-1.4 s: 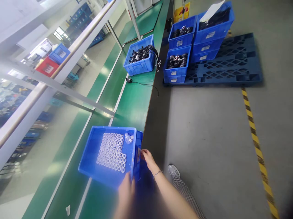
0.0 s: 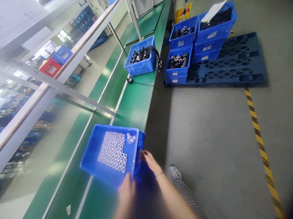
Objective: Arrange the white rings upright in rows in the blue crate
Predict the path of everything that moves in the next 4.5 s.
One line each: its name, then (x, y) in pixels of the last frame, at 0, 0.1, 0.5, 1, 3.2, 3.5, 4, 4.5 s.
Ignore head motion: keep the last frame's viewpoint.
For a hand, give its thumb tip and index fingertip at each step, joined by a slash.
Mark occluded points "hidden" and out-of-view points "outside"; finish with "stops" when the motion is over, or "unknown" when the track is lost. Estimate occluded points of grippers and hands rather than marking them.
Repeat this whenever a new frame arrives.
white paper label: (140, 157) (140, 157) (140, 158) (144, 155) outside outside outside outside
left hand: (132, 178)/(133, 175) (132, 179)/(133, 175) (133, 178)/(133, 174) (134, 179)/(135, 175) outside outside outside outside
right hand: (141, 151)/(141, 154) (141, 151)/(142, 153) (140, 150)/(140, 153) (143, 152)/(145, 156) outside outside unknown

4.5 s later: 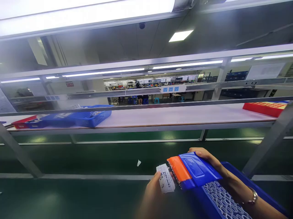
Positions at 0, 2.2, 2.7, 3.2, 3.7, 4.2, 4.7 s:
white paper label: (165, 178) hidden hidden (139, 180) (144, 171) outside outside
blue and orange tape dispenser: (192, 170) hidden hidden (171, 123) (161, 115) stops

